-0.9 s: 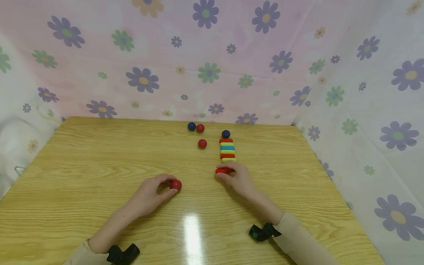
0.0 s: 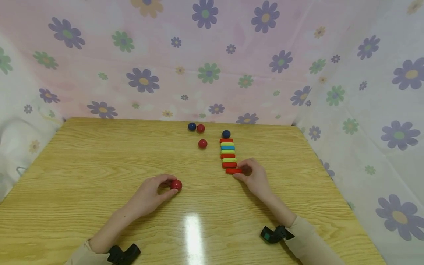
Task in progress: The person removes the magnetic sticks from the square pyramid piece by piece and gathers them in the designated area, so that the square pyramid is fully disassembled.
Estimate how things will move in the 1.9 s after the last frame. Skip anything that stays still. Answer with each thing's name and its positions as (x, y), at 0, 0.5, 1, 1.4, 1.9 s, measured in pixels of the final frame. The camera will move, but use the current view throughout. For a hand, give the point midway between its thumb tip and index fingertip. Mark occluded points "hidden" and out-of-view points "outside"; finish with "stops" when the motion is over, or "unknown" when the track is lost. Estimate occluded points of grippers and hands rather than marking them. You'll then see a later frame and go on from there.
red magnetic ball: (177, 185) (181, 180) (185, 162) (189, 156) (196, 152)
left hand: (181, 187) (185, 181) (189, 162) (190, 158) unknown

